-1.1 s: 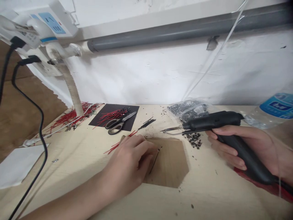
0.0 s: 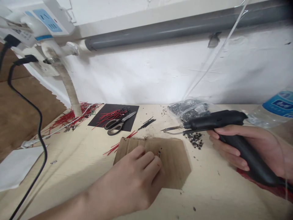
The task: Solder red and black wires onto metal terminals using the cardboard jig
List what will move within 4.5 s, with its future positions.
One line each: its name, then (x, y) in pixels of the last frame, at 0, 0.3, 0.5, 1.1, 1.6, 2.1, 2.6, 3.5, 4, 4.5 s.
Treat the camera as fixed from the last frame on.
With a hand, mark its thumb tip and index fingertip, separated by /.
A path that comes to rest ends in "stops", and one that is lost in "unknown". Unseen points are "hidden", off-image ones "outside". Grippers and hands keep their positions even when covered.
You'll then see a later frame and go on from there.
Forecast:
black soldering gun: (227, 127) (226, 127) (226, 127) (226, 133) (225, 135) (223, 134) stops
terminal with red and black wires: (159, 154) (161, 163) (159, 161) (160, 161) (160, 161) (160, 161) stops
left hand: (159, 175)/(156, 173) (154, 162)/(165, 166) (150, 158)/(162, 156) (153, 163)/(162, 161) (153, 164)/(162, 160) stops
right hand: (216, 131)/(223, 142) (216, 130)/(224, 141) (216, 131)/(218, 138) (214, 139)/(219, 151) (212, 143)/(227, 159) (211, 142)/(223, 158) (211, 142)/(224, 157) (210, 143)/(226, 160) (210, 143)/(225, 159) (209, 144)/(222, 157)

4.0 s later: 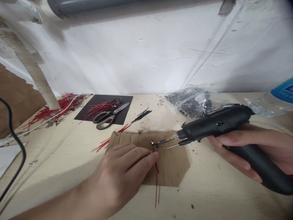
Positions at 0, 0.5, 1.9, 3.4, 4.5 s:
right hand: (214, 137)/(230, 154) (213, 138)/(226, 152) (216, 138)/(239, 159) (216, 138)/(236, 155) (215, 136)/(230, 153)

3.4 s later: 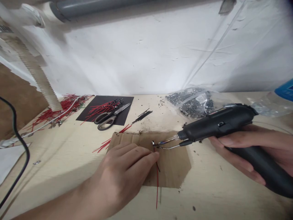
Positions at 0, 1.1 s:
right hand: (217, 138)/(238, 156) (216, 137)/(233, 154)

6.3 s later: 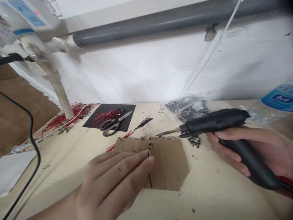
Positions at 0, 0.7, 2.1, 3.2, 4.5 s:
black soldering gun: (225, 127) (225, 127) (227, 124) (226, 122) (236, 118)
right hand: (214, 133)/(221, 149) (213, 132)/(221, 149) (216, 129)/(217, 139) (212, 127)/(215, 138) (224, 117)/(225, 125)

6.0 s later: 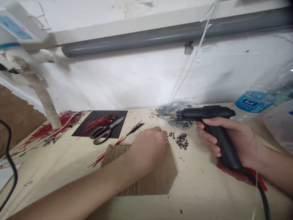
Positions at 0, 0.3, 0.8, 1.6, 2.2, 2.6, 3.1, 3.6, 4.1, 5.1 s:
black soldering gun: (213, 121) (214, 121) (212, 122) (212, 123) (209, 123) stops
black-handled scissors: (107, 130) (107, 130) (107, 130) (107, 130) (107, 130) (107, 130) (107, 130) (107, 130) (109, 129) (106, 114)
small black metal terminal: hidden hidden (148, 150) (145, 143) (146, 146) (147, 149) (149, 159) stops
left hand: (164, 140)/(163, 145) (159, 143)/(160, 150) (141, 148)/(143, 154) (137, 143)/(141, 147) (140, 146)/(143, 150) (141, 148)/(143, 152) (145, 156)/(150, 161) (122, 134)/(124, 135) (105, 132)/(104, 130) (106, 114)/(112, 121)
right hand: (203, 121)/(204, 128) (203, 121)/(204, 129) (201, 122)/(204, 130) (203, 124)/(203, 132) (201, 126)/(202, 133) (200, 126)/(200, 134) (199, 128)/(200, 134) stops

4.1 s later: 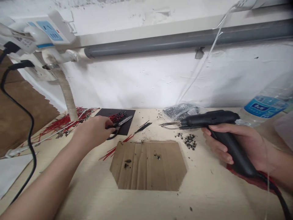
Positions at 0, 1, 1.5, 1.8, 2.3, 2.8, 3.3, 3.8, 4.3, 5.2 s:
black soldering gun: (218, 125) (219, 125) (220, 124) (221, 123) (223, 122) (229, 124) (230, 126) (230, 129) (231, 131) (227, 127)
black-handled scissors: (118, 126) (118, 110) (116, 105) (129, 114) (135, 122) (140, 126) (140, 128) (140, 128) (134, 123) (142, 129)
left hand: (114, 129)/(112, 127) (118, 111)/(122, 118) (122, 110)/(120, 112) (134, 122)/(130, 123) (135, 132)/(128, 117) (136, 132)/(132, 122) (137, 134)/(133, 123) (137, 134)/(133, 125) (135, 130)/(127, 123) (137, 137)/(135, 133)
right hand: (207, 128)/(208, 135) (207, 127)/(208, 134) (210, 125)/(210, 133) (212, 124)/(212, 132) (214, 121)/(215, 129) (219, 129)/(214, 134) (215, 131)/(214, 138) (215, 134)/(210, 139) (214, 139)/(212, 143) (213, 133)/(216, 142)

